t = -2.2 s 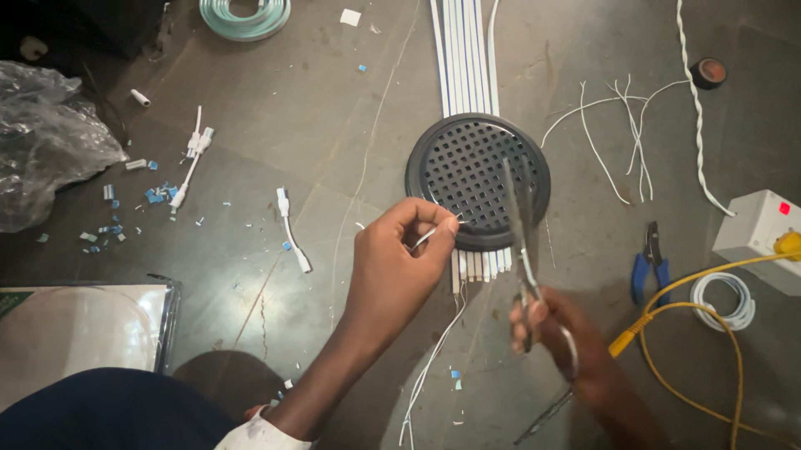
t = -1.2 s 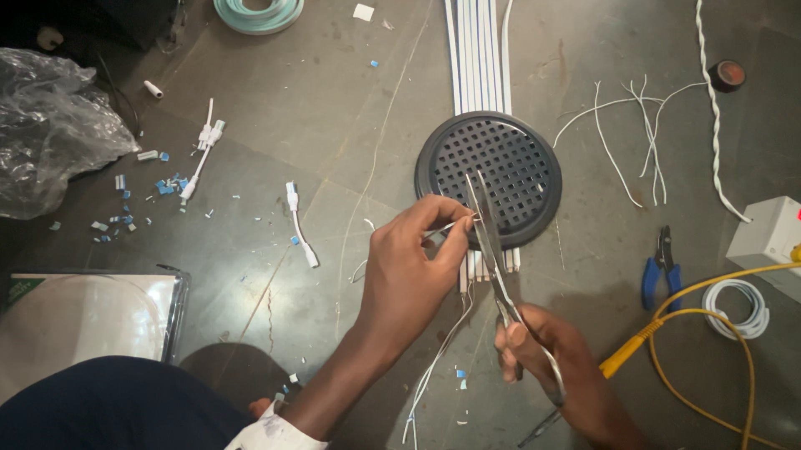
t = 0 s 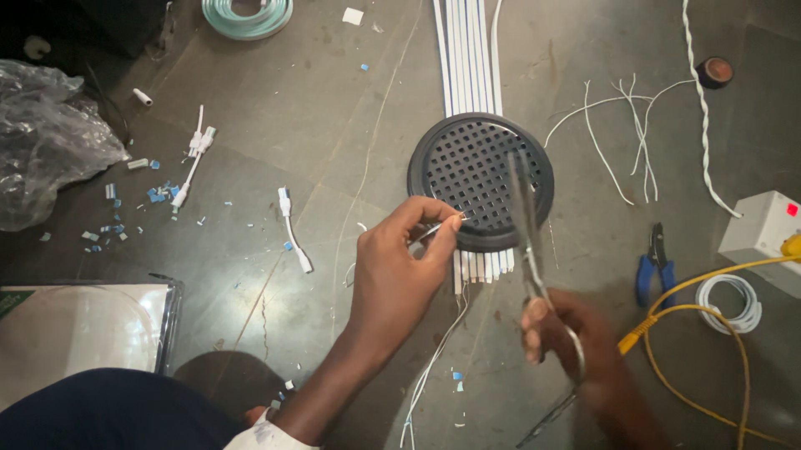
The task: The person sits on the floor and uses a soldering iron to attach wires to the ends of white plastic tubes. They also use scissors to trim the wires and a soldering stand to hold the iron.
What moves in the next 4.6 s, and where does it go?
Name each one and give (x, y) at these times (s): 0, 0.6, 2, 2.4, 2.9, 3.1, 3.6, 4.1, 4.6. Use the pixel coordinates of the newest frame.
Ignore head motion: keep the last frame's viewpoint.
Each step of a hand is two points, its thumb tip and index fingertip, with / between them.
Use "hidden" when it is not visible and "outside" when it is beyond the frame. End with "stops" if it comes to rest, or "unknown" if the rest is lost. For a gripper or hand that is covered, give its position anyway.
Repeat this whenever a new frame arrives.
metal scissors: (532, 265) (610, 240) (598, 205) stops
yellow soldering iron: (626, 342) (626, 342) (791, 307) (788, 306) (764, 300) (755, 297) (712, 274) (706, 265) (701, 276)
white two-strand wire: (428, 233) (427, 237) (447, 252) (452, 251) (453, 253) (454, 255) (454, 296) (458, 305) (465, 300)
left hand: (455, 220)/(450, 216) (449, 225)/(445, 224) (451, 240)/(448, 248) (454, 242)/(452, 249) (459, 242)/(457, 251) (458, 246)/(457, 253) (455, 286)/(450, 293) (462, 296)/(461, 302) (467, 300)/(464, 299)
right hand: (538, 306)/(528, 329) (600, 264)/(621, 267) outside/(754, 296) (769, 290)/(738, 287) (755, 286)/(727, 287) (759, 285)/(725, 287) (736, 254)/(720, 252) (726, 256)/(713, 258) (719, 257)/(709, 261)

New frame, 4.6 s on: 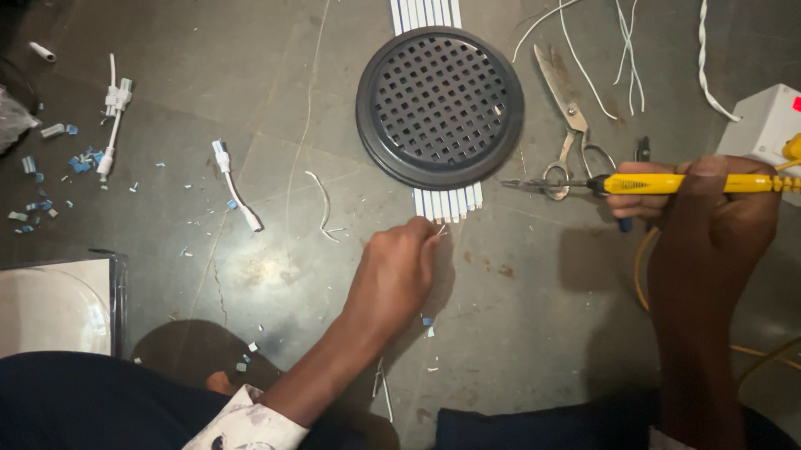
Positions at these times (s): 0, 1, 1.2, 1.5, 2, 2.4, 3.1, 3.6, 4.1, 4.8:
yellow soldering iron: (642, 184) (571, 193) (548, 196) (535, 206) (524, 211) (517, 213) stops
right hand: (706, 164)/(695, 169) (640, 179)/(633, 174) (617, 185)/(606, 180) (592, 182)/(591, 186) (571, 181)/(572, 194) (561, 182)/(567, 195) (561, 185)/(562, 194) (562, 185)/(564, 193) (560, 185)/(551, 197) (560, 186)/(562, 193)

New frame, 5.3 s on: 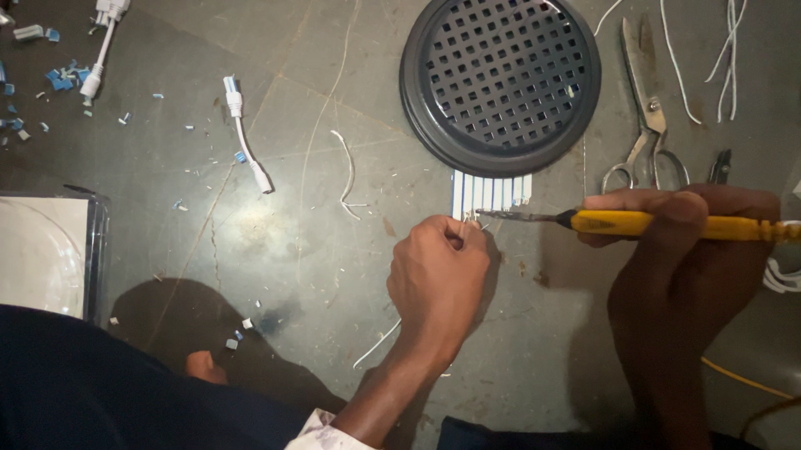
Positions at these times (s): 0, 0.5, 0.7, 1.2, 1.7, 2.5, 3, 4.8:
yellow soldering iron: (623, 222) (632, 224) (634, 224) (627, 225) (627, 225) (637, 225) (658, 221) hidden
white two-strand wire: (474, 233) (476, 233) (477, 233) (476, 233) (477, 232) (476, 232) (480, 230) (437, 277)
right hand: (684, 194)/(671, 202) (697, 191)/(634, 209) (701, 194)/(674, 201) (686, 193)/(671, 201) (689, 195)/(675, 202) (709, 195)/(677, 203) (744, 216)/(674, 222) unknown

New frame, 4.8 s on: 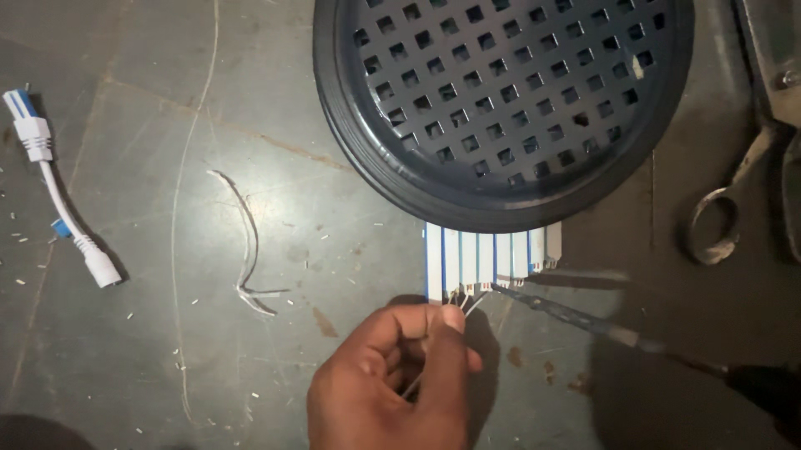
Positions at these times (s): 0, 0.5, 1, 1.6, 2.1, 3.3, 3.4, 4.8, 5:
yellow soldering iron: hidden hidden (760, 349) (788, 315) (778, 303) (759, 297) (759, 292) outside outside
white two-strand wire: (416, 384) (426, 374) (444, 338) (441, 336) (451, 326) (459, 321) (461, 321) (457, 325) (458, 327)
left hand: (457, 310)/(457, 323) (465, 319)/(456, 332) (460, 328)/(450, 309) (457, 325)/(445, 326) (464, 311)/(445, 318) (476, 315)/(456, 324) (477, 313)/(456, 322) (484, 305)/(459, 314) (485, 304)/(460, 312)

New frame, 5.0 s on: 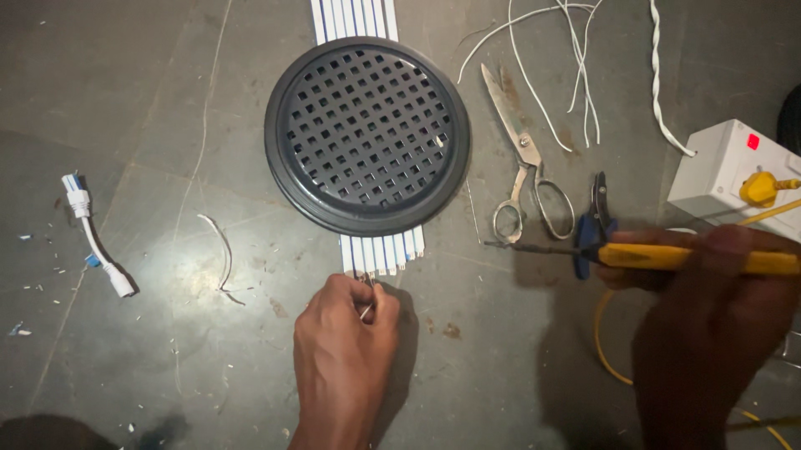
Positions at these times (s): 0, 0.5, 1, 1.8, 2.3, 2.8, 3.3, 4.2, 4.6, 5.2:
yellow soldering iron: (641, 256) (627, 249) (626, 251) (498, 284) (484, 288) (482, 295) (500, 296) (499, 293) (494, 294) (506, 289)
white two-strand wire: (365, 311) (363, 307) (359, 309) (333, 312) (328, 316) (326, 319) (326, 319) (322, 317) (323, 317) (328, 313)
right hand: (730, 219)/(667, 239) (709, 213)/(650, 229) (713, 224)/(653, 244) (552, 268)/(547, 263) (526, 266)/(531, 260) (521, 278)/(526, 266) (543, 280)/(543, 272) (541, 270)/(530, 259) (548, 285)/(539, 274) (566, 283)/(550, 268)

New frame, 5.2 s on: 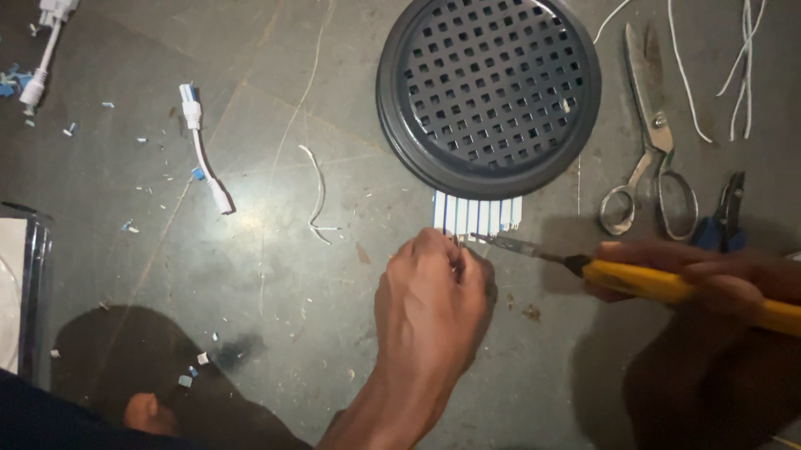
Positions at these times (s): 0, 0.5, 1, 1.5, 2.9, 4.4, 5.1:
yellow soldering iron: (636, 281) outside outside outside outside outside (667, 401)
white two-strand wire: (457, 266) (478, 250) (460, 324) stops
white two-strand wire: (750, 65) (750, 65) (750, 65) (750, 65) (666, 49) (480, 200) (482, 173)
left hand: (467, 255)/(453, 264) (465, 289)/(453, 282) (458, 334)/(442, 321) outside (586, 90)/(566, 82) (483, 205)/(488, 212) (480, 178)/(483, 190)
right hand: (732, 285)/(692, 268) outside outside outside outside outside outside/(688, 416)

